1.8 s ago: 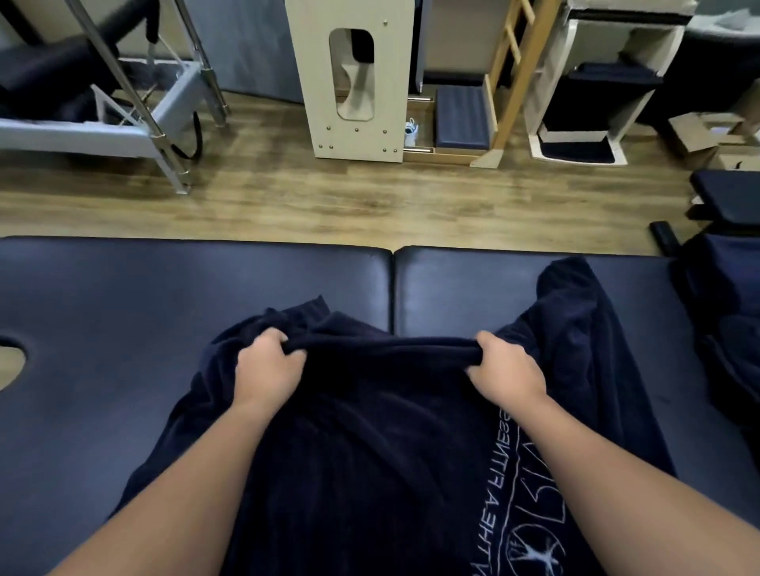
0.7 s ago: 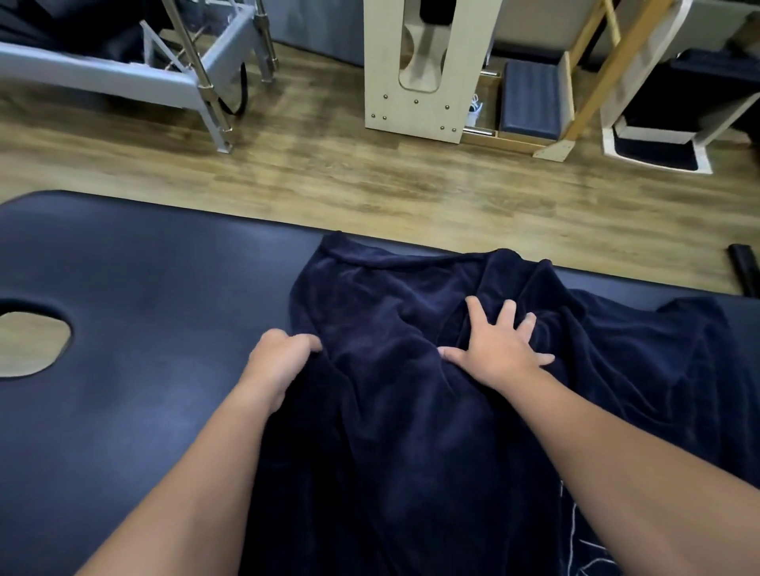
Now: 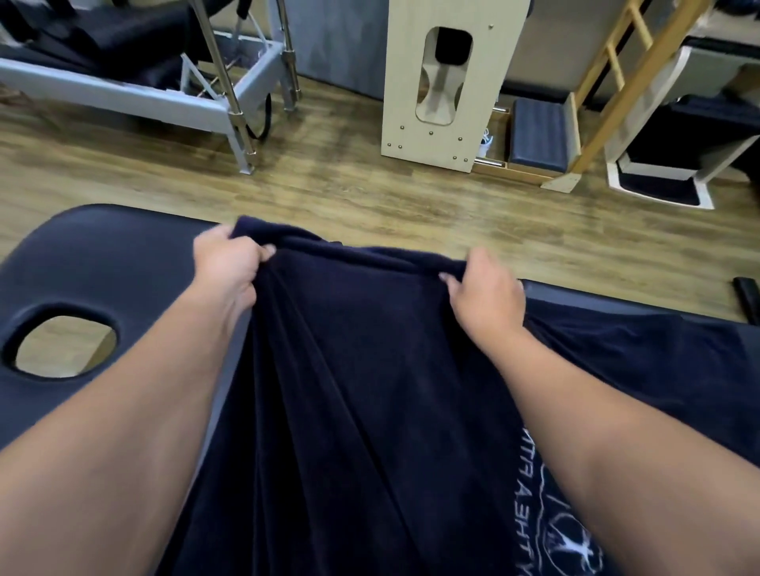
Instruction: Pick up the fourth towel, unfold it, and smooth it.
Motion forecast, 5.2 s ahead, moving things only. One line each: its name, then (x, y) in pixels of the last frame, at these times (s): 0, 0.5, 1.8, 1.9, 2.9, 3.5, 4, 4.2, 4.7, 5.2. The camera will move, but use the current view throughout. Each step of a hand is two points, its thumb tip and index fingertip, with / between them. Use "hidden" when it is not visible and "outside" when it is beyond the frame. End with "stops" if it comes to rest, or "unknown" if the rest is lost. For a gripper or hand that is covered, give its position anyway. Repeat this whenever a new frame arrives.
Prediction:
navy towel with white logo: (410, 416) (414, 410) (383, 416) (381, 406) (375, 362) (421, 377) (435, 384) (446, 376) (468, 370) (478, 384)
left hand: (276, 256)/(267, 232) (312, 411)/(281, 382) (322, 407)/(282, 360) (323, 406)/(278, 357) (323, 364)/(271, 290) (371, 351)/(366, 314) (455, 369)/(436, 299) (462, 337)/(442, 274) (523, 356)/(521, 301) (582, 414)/(580, 324)
right hand: (445, 271)/(471, 269) (388, 303)/(407, 324) (329, 324)/(332, 316) (335, 274)/(338, 270) (352, 248)/(354, 237) (521, 318)/(513, 288) (583, 300)/(581, 295) (595, 268)/(591, 261) (595, 348)/(599, 324) (714, 402)/(710, 389)

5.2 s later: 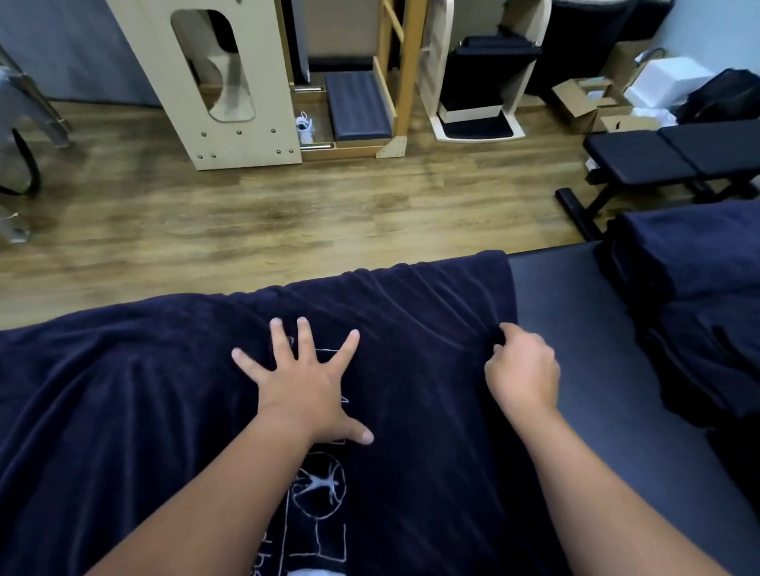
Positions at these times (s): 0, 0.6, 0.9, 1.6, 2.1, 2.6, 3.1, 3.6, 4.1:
navy towel with white logo: (279, 433) (331, 413) (344, 416) (397, 446) (411, 474) (429, 488) (436, 519) (438, 511) outside
left hand: (379, 431)/(354, 324) (458, 407)/(423, 318) (465, 402)/(432, 313) (502, 481)/(494, 411) outside outside/(585, 575) outside outside outside/(564, 573)
right hand: (509, 351)/(506, 336) (559, 270)/(568, 261) (544, 308)/(557, 286) (706, 569)/(716, 566) outside outside outside outside outside

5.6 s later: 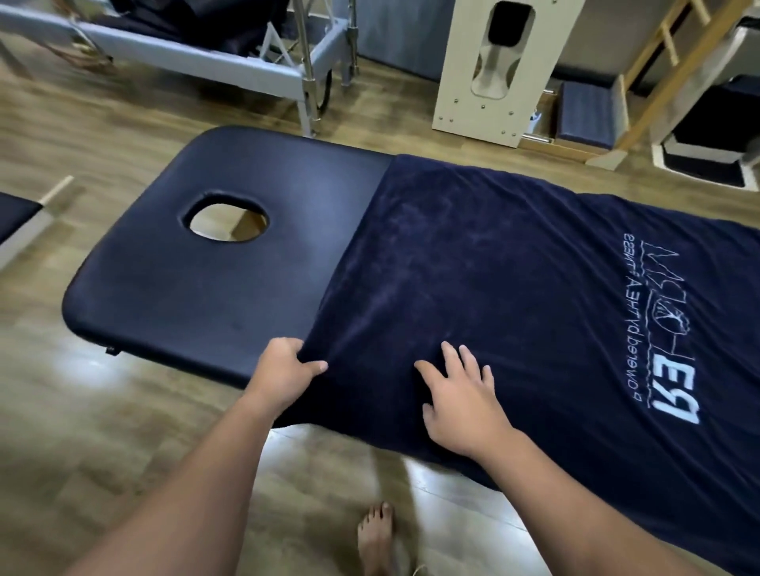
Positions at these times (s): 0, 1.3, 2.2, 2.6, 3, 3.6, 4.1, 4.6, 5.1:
navy towel with white logo: (534, 333) (530, 317) (512, 250) (497, 234) (501, 239) (504, 256) (568, 270) (563, 282) (556, 285)
left hand: (324, 365)/(319, 367) (312, 289)/(309, 289) (387, 202)/(382, 178) (381, 147)/(391, 128) (405, 170)/(406, 150) (456, 236)/(467, 176) (627, 278)/(622, 217) (641, 270)/(635, 211) (641, 271)/(635, 211)
right hand: (428, 402)/(420, 360) (433, 348)/(441, 308) (429, 231)/(430, 203) (438, 191)/(445, 163) (456, 195)/(472, 172) (501, 218)/(516, 193) (650, 239)/(680, 225) outside outside

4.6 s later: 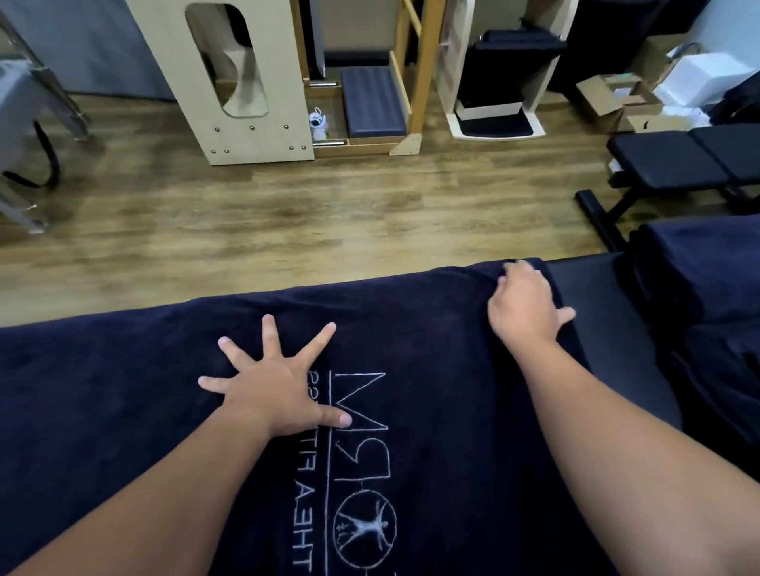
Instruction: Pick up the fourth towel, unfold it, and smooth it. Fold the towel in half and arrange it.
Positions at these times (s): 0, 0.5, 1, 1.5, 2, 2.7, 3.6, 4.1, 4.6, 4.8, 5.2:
navy towel with white logo: (297, 433) (294, 436) (311, 472) outside outside outside outside (207, 523) (219, 497) (216, 506) (244, 538)
left hand: (357, 420)/(331, 321) (357, 421)/(330, 320) (357, 419)/(333, 325) outside/(328, 531) outside outside outside (61, 451)/(107, 406) outside/(166, 547) outside/(152, 570) outside
right hand: (505, 283)/(504, 270) (535, 295)/(538, 281) (530, 427)/(572, 393) outside outside outside outside (458, 448)/(436, 382) (434, 574)/(409, 491) outside/(424, 555) outside/(424, 570)

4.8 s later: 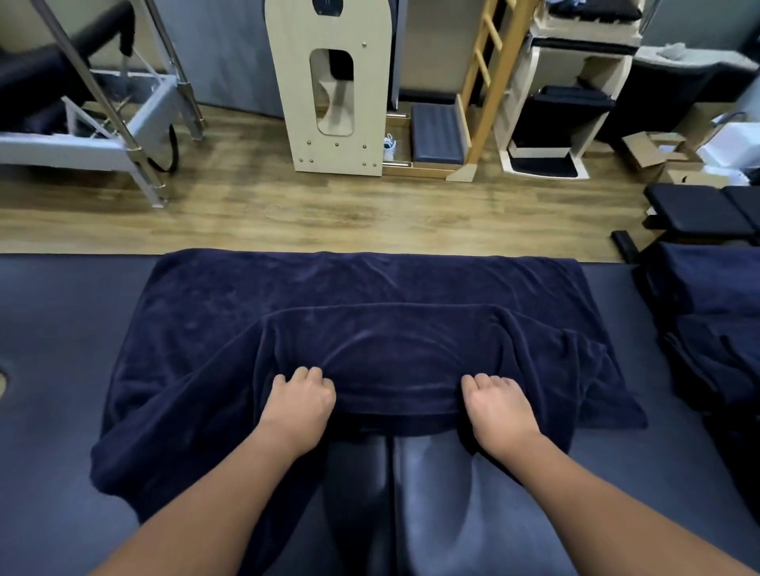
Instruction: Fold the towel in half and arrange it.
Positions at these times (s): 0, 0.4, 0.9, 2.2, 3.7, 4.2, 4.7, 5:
navy towel with white logo: (356, 362) (375, 380) (381, 435) (371, 460) (397, 411) (434, 398) (444, 393) (458, 379)
left hand: (310, 405)/(316, 392) (314, 436)/(322, 432) (317, 543)/(321, 533) (330, 429)/(314, 446) (440, 435)/(469, 345) (500, 391)/(486, 311) (495, 389)/(481, 300) (520, 329)/(479, 277)
right hand: (501, 443)/(481, 415) (494, 436)/(480, 424) (519, 518)/(505, 503) (546, 493)/(548, 490) (592, 378)/(583, 361) (587, 334)/(600, 319) (583, 291)/(589, 292) (600, 290)/(603, 282)

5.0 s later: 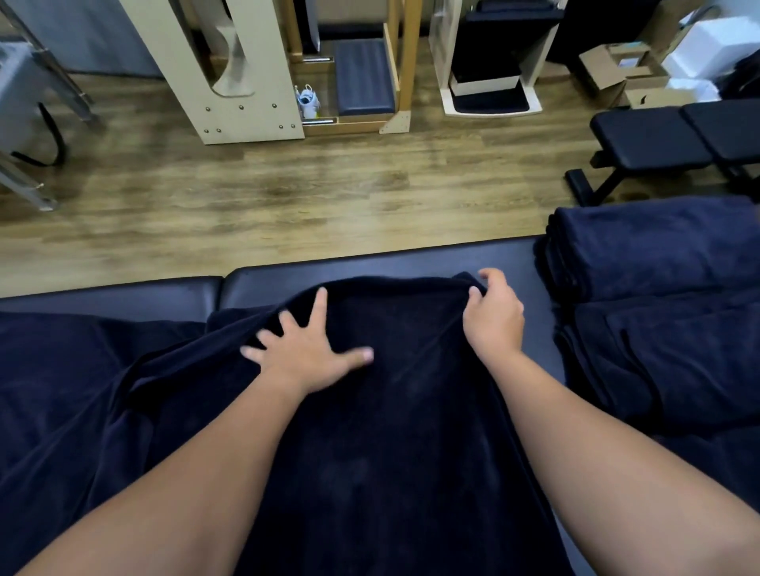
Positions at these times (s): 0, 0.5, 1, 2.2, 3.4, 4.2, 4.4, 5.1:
navy towel with white logo: (285, 433) (328, 436) (379, 460) (239, 511) outside (4, 528) (4, 528) outside
left hand: (369, 354)/(322, 289) (427, 365)/(472, 315) (470, 304)/(477, 298) (323, 504)/(316, 449) outside outside outside outside
right hand: (475, 287)/(483, 273) (483, 435)/(503, 391) (554, 538)/(578, 558) outside/(421, 455) outside/(89, 545) outside outside outside

